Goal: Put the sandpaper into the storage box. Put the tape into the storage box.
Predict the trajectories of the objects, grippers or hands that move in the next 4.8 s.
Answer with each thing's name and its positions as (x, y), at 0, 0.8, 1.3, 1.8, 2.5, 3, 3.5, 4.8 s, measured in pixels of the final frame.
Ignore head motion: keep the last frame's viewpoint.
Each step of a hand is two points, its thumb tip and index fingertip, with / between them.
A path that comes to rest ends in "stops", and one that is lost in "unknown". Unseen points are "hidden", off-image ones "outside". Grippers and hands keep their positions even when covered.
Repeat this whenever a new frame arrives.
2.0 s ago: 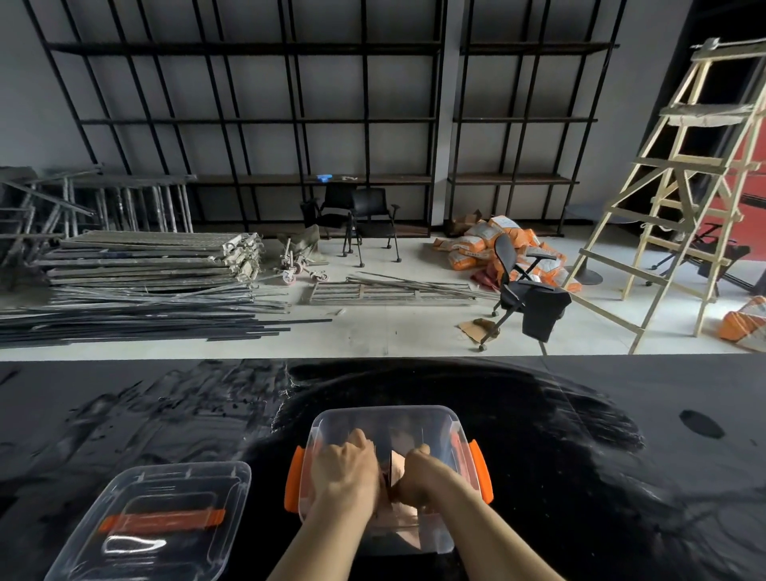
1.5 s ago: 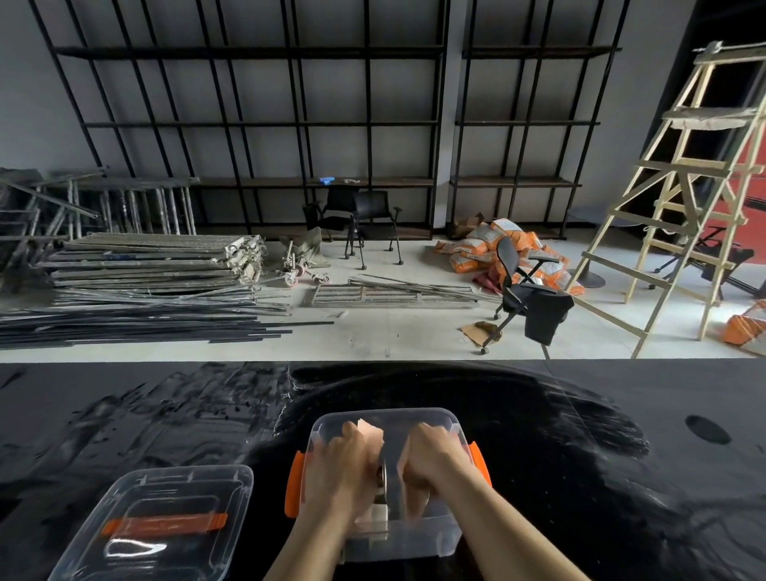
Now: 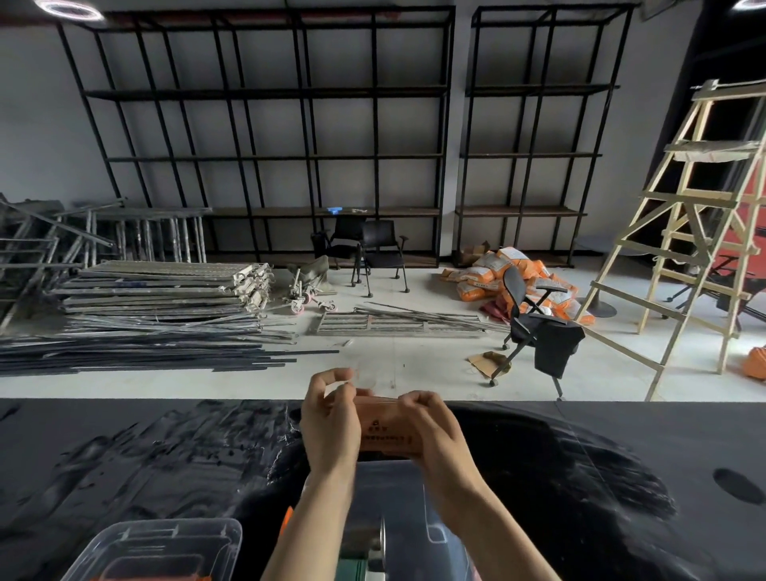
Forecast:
brown sandpaper: (385, 428) (409, 438) (405, 437) (395, 443) (422, 497) (442, 566) stops
left hand: (350, 384)/(357, 375) (368, 394)/(372, 421) (374, 388)/(383, 406) (395, 415)/(391, 415) (411, 482)/(404, 481) (449, 523)/(438, 529) (448, 550)/(437, 532) (422, 533)/(430, 512)
right hand: (401, 400)/(396, 410) (432, 408)/(418, 433) (443, 418)/(434, 444) (425, 399)/(419, 427) (439, 452)/(432, 458) (469, 486)/(467, 469) (467, 479)/(465, 461) (506, 524)/(510, 506)

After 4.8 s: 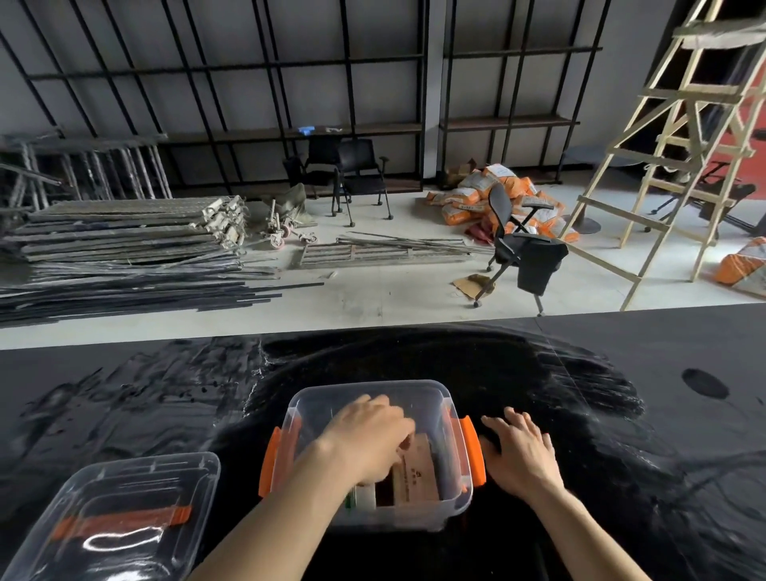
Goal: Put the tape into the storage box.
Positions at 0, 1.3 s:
green bottle with white cap: (357, 497) (317, 509)
left hand: (396, 451)/(404, 431) (326, 416)/(305, 371)
right hand: (480, 435)/(486, 418) (324, 476)/(357, 500)

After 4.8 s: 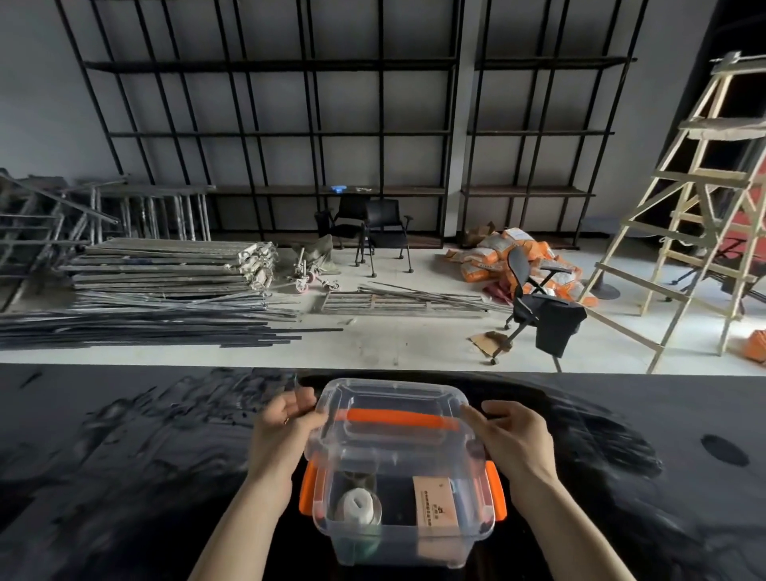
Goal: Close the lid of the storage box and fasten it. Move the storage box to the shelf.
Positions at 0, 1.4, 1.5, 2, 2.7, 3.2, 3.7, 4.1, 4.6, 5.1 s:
brown sandpaper: (437, 509) (437, 509) (437, 509) (464, 484) outside hidden hidden hidden hidden hidden
clear storage box with orange latches: (402, 501) (404, 483) (405, 483) (433, 470) outside hidden hidden hidden hidden hidden
clear lid with orange handle: (396, 420) (404, 450) (404, 451) (435, 438) outside hidden hidden hidden hidden hidden
metal cup: (357, 472) (357, 472) (357, 472) (394, 434) outside hidden hidden hidden hidden hidden
green bottle with white cap: (358, 515) (358, 515) (358, 515) (392, 485) outside outside hidden hidden hidden hidden
left hand: (327, 418)/(318, 399) (342, 431)/(337, 425) (341, 430)/(337, 422) (389, 428)/(360, 398) outside/(764, 505) unknown
right hand: (462, 405)/(481, 405) (460, 436)/(473, 451) (459, 435)/(473, 446) (492, 427)/(507, 421) outside unknown

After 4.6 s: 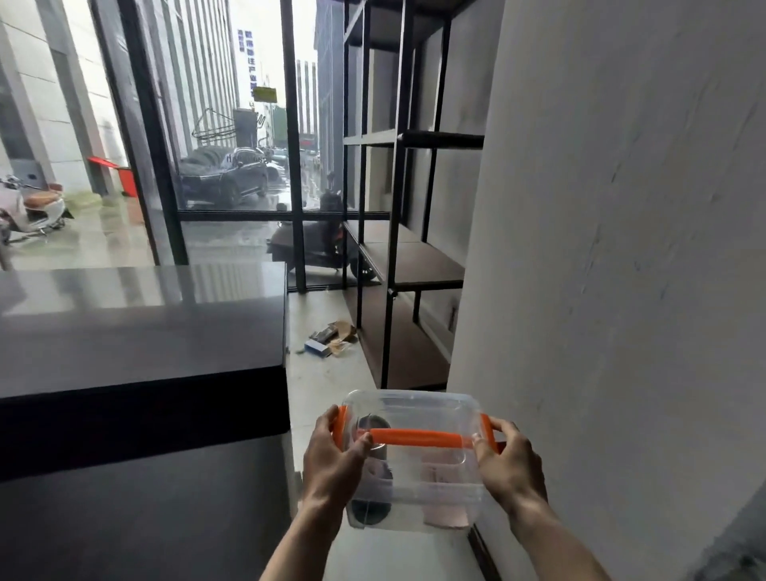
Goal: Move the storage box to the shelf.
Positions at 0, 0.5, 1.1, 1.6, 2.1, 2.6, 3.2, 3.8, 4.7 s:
brown sandpaper: (446, 489) (423, 344) (372, 267) (339, 237) (340, 219) (369, 228) (403, 238) (400, 252) (379, 239)
clear storage box with orange latches: (413, 467) (404, 328) (359, 258) (329, 230) (333, 213) (381, 217) (400, 232) (399, 246) (377, 234)
clear lid with orange handle: (414, 438) (405, 308) (359, 246) (329, 221) (333, 206) (381, 208) (402, 224) (401, 240) (381, 231)
metal cup: (372, 434) (383, 311) (344, 249) (317, 223) (324, 207) (376, 209) (401, 223) (400, 237) (379, 229)
green bottle with white cap: (372, 491) (382, 342) (347, 269) (319, 239) (324, 220) (374, 220) (396, 233) (394, 246) (373, 234)
left hand: (374, 432)/(337, 402) (382, 311)/(361, 300) (345, 248)/(328, 245) (317, 224)/(304, 222) (324, 207)/(315, 205) (376, 210)/(374, 208) (399, 224)/(405, 225) (398, 243)/(404, 240) (367, 235)/(375, 233)
right hand: (475, 431)/(486, 419) (438, 305)/(445, 304) (378, 243)/(381, 244) (344, 221)/(347, 222) (346, 209)/(348, 209) (394, 213)/(398, 215) (411, 232)/(416, 235) (406, 246)/(415, 250) (371, 240)/(382, 242)

